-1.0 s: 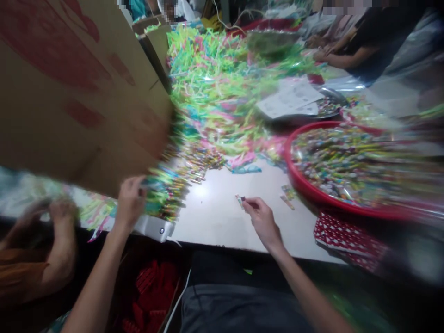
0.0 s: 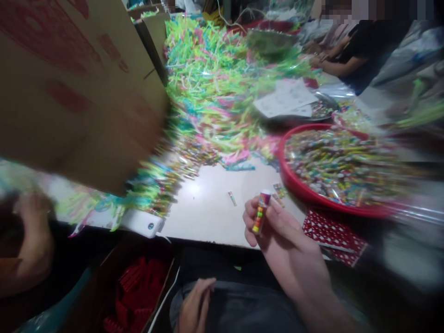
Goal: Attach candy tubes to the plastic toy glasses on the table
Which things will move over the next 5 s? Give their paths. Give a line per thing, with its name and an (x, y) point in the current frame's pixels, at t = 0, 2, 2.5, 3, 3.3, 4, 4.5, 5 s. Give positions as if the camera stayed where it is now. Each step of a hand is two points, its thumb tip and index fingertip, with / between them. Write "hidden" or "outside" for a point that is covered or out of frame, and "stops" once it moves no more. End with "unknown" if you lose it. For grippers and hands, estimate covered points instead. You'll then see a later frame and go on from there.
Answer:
small candy tube: (232, 198) (263, 195) hidden hidden hidden hidden hidden hidden
bunch of white-capped candy tubes: (279, 193) (279, 193) (274, 194) (263, 196) (261, 193) (268, 215) (271, 196) (296, 215)
blue plastic toy glasses: (239, 167) (239, 167) (239, 167) (239, 167) (239, 167) (239, 167) (244, 164) (268, 160)
right hand: (265, 207)/(257, 204) (270, 203)/(264, 191) (268, 195)/(277, 185) (269, 196)/(263, 194) (266, 191)/(261, 188) (265, 211)/(267, 211) (263, 187)/(261, 191) (286, 198)/(278, 198)

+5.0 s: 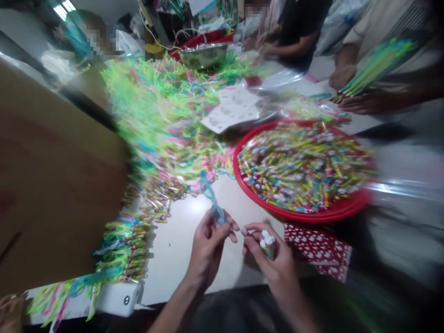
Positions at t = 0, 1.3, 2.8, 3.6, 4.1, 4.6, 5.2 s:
bunch of white-capped candy tubes: (267, 244) (155, 311) hidden hidden hidden hidden (246, 239)
blue plastic toy glasses: (212, 198) (94, 326) (104, 264) hidden hidden hidden hidden
handful of colorful toy glasses: hidden hidden hidden (172, 146) (175, 147) (200, 159) (223, 198)
left hand: (230, 221)/(224, 215) (137, 313)/(125, 314) (122, 255)/(129, 247) (153, 140)/(144, 142) (172, 138)/(165, 142) (196, 157)/(191, 150) (222, 207)/(223, 191)
right hand: (245, 234)/(244, 230) (148, 306)/(145, 303) (204, 194)/(202, 185) unknown

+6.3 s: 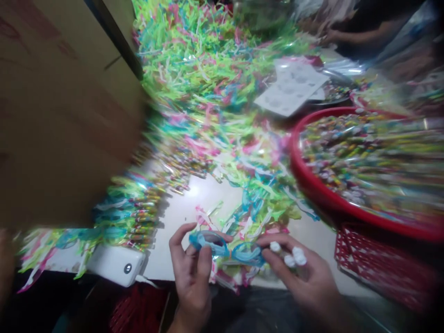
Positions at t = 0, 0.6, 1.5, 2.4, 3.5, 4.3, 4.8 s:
bunch of white-capped candy tubes: (291, 257) (293, 256) (276, 271) (278, 262) hidden (275, 241) (277, 250)
blue plastic toy glasses: (226, 249) (235, 255) (216, 253) (219, 251) (105, 198) hidden hidden
pink plastic toy glasses: (205, 220) (205, 220) (205, 220) (205, 220) (205, 220) (205, 223) (222, 262)
left hand: (205, 244)/(191, 224) (236, 258)/(245, 245) (231, 258)/(239, 250) (237, 256)/(242, 247) (107, 199)/(116, 189) (204, 223)/(204, 207) (230, 262)/(236, 258)
right hand: (260, 247)/(254, 244) (255, 248)/(250, 240) (256, 256)/(243, 251) (256, 253)/(247, 247) unknown

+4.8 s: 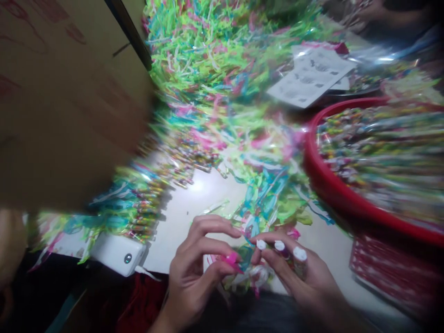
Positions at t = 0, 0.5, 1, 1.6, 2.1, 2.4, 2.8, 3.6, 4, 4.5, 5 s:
bunch of white-capped candy tubes: (286, 253) (281, 268) (269, 269) (252, 272) (275, 232) (272, 229) (268, 228) (272, 231) (263, 234) (263, 236) (270, 253)
pink plastic toy glasses: (223, 262) (211, 254) (214, 249) (212, 243) (104, 179) (110, 182) (108, 185) (98, 188) (108, 196) stops
green plastic toy glasses: (212, 209) (212, 209) (212, 209) (212, 209) (212, 209) (212, 209) (212, 209) (212, 209) (212, 210) (203, 203) (207, 240)
left hand: (233, 263)/(240, 259) (233, 266)/(245, 251) (231, 256)/(242, 243) (230, 251)/(235, 248) (140, 182)/(147, 181) (126, 179)/(132, 178) (136, 184)/(139, 185) (124, 188)/(132, 181) (206, 222)/(208, 217) (198, 221)/(204, 210) (231, 245)/(218, 239)
right hand: (260, 242)/(252, 243) (263, 258)/(246, 248) (281, 270)/(248, 238) (268, 270)/(239, 243) (258, 235)/(251, 223) (264, 234)/(256, 218) (262, 232)/(250, 221) (263, 236)/(255, 222) (256, 233)/(251, 233) (256, 237)/(248, 233) (254, 249)/(245, 240)

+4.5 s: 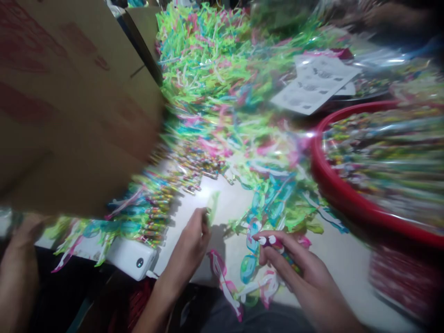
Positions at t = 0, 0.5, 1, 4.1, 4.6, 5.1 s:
bunch of white-capped candy tubes: (271, 242) (278, 259) (284, 264) hidden hidden (284, 262)
green plastic toy glasses: (211, 208) (215, 242) (213, 259) (110, 211) (114, 212) (123, 206)
left hand: (206, 227)/(212, 216) (238, 249)/(226, 244) (248, 264)/(232, 262) (115, 218)/(126, 210) (119, 217)/(131, 210) (133, 214)/(131, 205)
right hand: (264, 243)/(256, 240) (261, 255)/(252, 246) (266, 257)/(260, 245) unknown

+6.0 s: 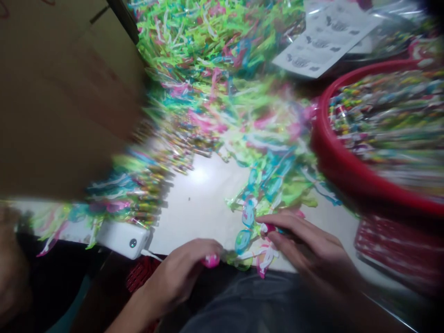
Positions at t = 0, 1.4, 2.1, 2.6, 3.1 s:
pink and white plastic toy glasses: (210, 261) (108, 182) stops
left hand: (208, 260)/(221, 251) (130, 191)/(140, 180) (228, 165)/(235, 171) (252, 172)/(246, 181) (205, 153)/(213, 146)
right hand: (269, 231)/(258, 222) (265, 227)/(254, 213) (218, 133)/(201, 131) (204, 134)/(198, 132) (202, 119)/(201, 124)

